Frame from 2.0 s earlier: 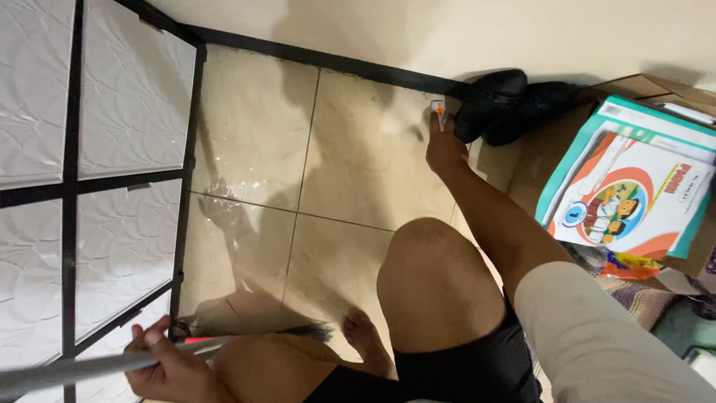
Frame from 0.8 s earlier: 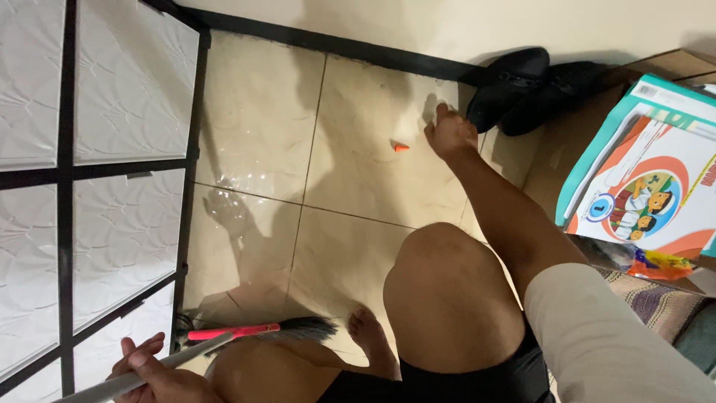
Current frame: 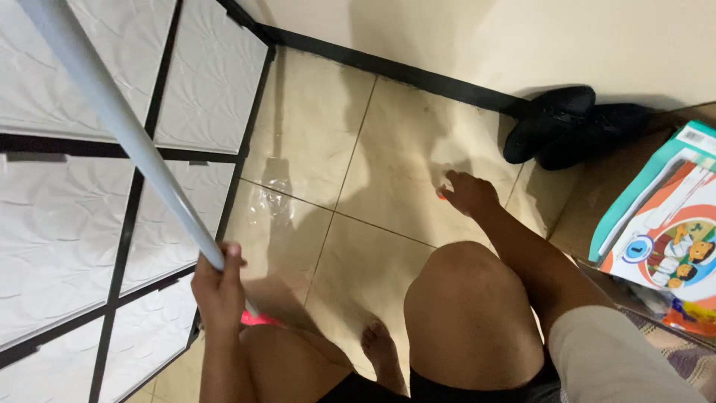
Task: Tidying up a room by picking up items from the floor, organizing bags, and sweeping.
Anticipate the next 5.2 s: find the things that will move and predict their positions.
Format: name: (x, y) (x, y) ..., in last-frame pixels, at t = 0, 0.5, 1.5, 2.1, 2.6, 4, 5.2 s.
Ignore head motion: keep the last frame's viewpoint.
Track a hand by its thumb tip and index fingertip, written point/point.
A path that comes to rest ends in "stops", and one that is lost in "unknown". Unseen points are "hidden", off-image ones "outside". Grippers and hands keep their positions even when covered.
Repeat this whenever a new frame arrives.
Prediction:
broom with pink head and grey handle: (207, 246) (234, 192) (279, 171) stops
small white glue bottle: hidden hidden (492, 175) (589, 171) (563, 167) (543, 156) (541, 163)
small orange cap: (441, 194) (446, 191) (465, 180) (605, 179) (707, 151) (640, 138) (612, 163)
left hand: (235, 246)/(235, 251) (209, 136)/(209, 143) (416, 223)/(406, 199) (567, 205)/(544, 162) (566, 183)/(560, 158) (538, 160)/(531, 145) (524, 178)/(507, 151)
right hand: (440, 190)/(449, 175) (460, 218)/(456, 202) (464, 184)/(462, 176) (557, 173)/(550, 166) (641, 143)/(633, 128) (596, 134)/(589, 130) (567, 165)/(563, 148)

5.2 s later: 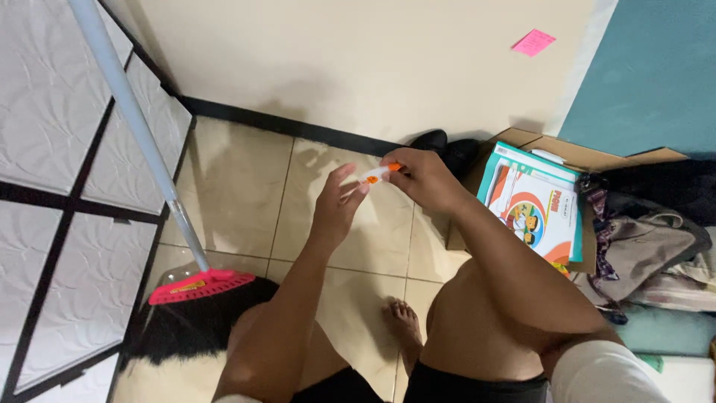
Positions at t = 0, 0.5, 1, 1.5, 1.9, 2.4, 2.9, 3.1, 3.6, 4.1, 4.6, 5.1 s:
small white glue bottle: (375, 176) (357, 186) (351, 189) (347, 189) (353, 179) (346, 181) (365, 150) (373, 143) (374, 140) (370, 145) (411, 132) (411, 132)
small orange cap: (394, 167) (374, 172) (366, 178) (372, 174) (367, 165) (369, 166) (376, 138) (377, 133) (382, 136) (375, 143) (416, 126) (416, 126)
left hand: (366, 188)/(356, 169) (340, 184)/(350, 182) (344, 184)/(351, 191) (356, 189)/(348, 184) (347, 177)/(350, 176) (353, 184)/(351, 177) (336, 171)/(321, 158) (330, 163)/(321, 155) (329, 159)/(327, 150) (323, 160)/(320, 153) (326, 174)/(325, 166) (405, 201)/(403, 197)
right hand: (386, 175)/(384, 164) (367, 180)/(363, 172) (362, 189)/(358, 179) (366, 183)/(361, 183) (370, 172)/(361, 167) (362, 176)/(360, 173) (371, 155)/(368, 148) (374, 148)/(375, 144) (376, 146)/(378, 140) (387, 148)/(381, 145) (352, 167)/(369, 159) (347, 270)/(348, 260)

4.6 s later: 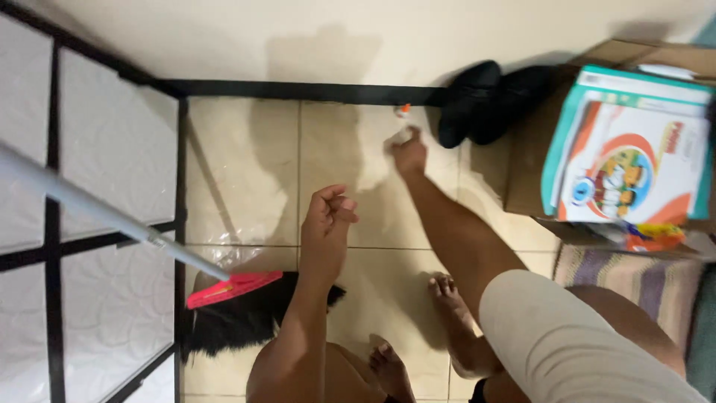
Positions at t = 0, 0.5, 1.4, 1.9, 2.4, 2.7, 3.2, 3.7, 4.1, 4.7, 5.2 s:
cardboard box filled with books: (626, 157) (626, 157) (626, 157) (626, 157) (626, 157) (638, 164) (630, 172) (607, 159) (610, 160) (618, 169) (606, 168)
pair of black flat shoes: (488, 103) (488, 103) (488, 103) (488, 103) (488, 103) (488, 103) (488, 103) (545, 73) (553, 98) outside outside
left hand: (349, 204)/(346, 188) (470, 231)/(466, 219) (592, 209)/(580, 200) outside outside outside outside (564, 82)/(554, 81) (549, 79)/(544, 84) outside outside
right hand: (391, 144)/(411, 127) (401, 293)/(403, 275) outside (697, 311)/(698, 316) outside/(680, 278) (683, 273)/(665, 276) (666, 288)/(653, 291) (669, 298)/(655, 304) (671, 297)/(654, 303) (665, 293)/(651, 298) (657, 299)/(645, 301)

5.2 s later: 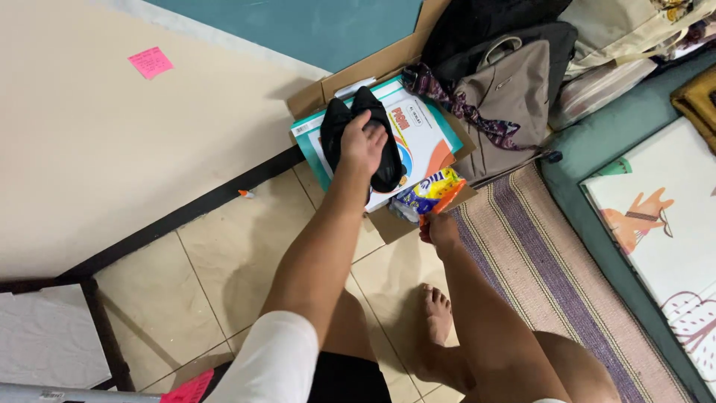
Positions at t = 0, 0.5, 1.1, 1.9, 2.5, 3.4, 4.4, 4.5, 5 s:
cardboard box filled with books: (383, 148) (388, 148) (389, 159) (382, 178) (380, 182) (358, 233) (214, 300) (213, 299) (216, 293)
pair of black flat shoes: (360, 140) (161, 331) stops
flattened cardboard sheet: (367, 69) (367, 69) (367, 69) (367, 69) (367, 69) (367, 69) (367, 69) (367, 69) (318, 183)
left hand: (362, 113)/(369, 116) (316, 99)/(306, 86) (306, 133)/(300, 131) (266, 166)/(255, 156) (321, 197)/(328, 205) (296, 274)/(294, 291) (155, 360)/(156, 367) (151, 361)/(153, 366) (135, 351)/(143, 342)
right hand: (428, 213)/(423, 220) (427, 197)/(424, 206) (424, 220)/(424, 219) (412, 230)/(412, 242) (464, 192)/(482, 180) (433, 225)/(432, 217) (273, 287)/(274, 284) (271, 287)/(272, 283) (279, 247)/(281, 235)

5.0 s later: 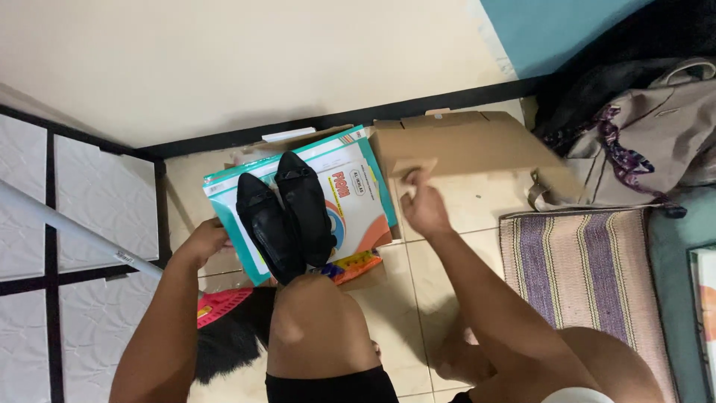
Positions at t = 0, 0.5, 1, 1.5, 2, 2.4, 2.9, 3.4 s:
cardboard box filled with books: (302, 210) (302, 211) (299, 224) (293, 226) (285, 223) (298, 213) (282, 200) (274, 192)
flattened cardboard sheet: (470, 146) (470, 133) (386, 103) (276, 117) (279, 82) stops
left hand: (234, 228)/(240, 224) (230, 222)/(237, 219) (218, 235)/(221, 233) (214, 230)/(218, 232) (211, 226)/(213, 229) (224, 218)/(223, 224) (212, 207)/(212, 207) (196, 193)/(208, 198)
right hand: (404, 192)/(410, 181) (472, 135)/(476, 135) (340, 90)/(352, 82) (239, 110)/(243, 104) (279, 141)/(272, 132) (373, 203)/(373, 209) (359, 195)/(359, 198) (433, 200)/(438, 180)

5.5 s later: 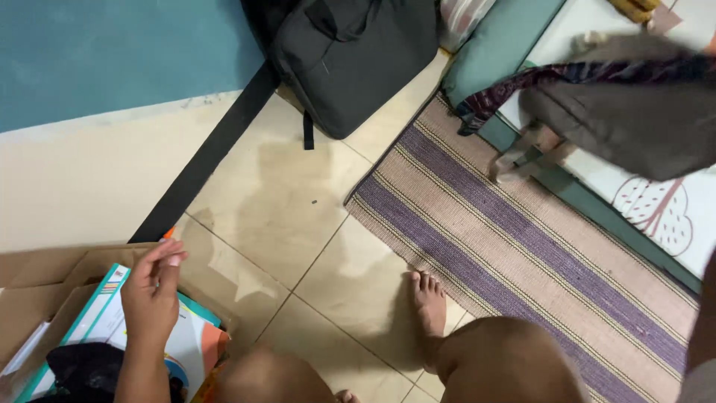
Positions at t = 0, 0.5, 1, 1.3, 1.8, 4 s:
dark grey laptop bag: (356, 56) (356, 56) (362, 55) (366, 54) (432, 69) (615, 97)
left hand: (175, 258)/(175, 244) (209, 279)/(211, 263) (255, 319)/(258, 308) (253, 329)/(256, 316) (264, 318)/(268, 307) (281, 305)/(283, 296)

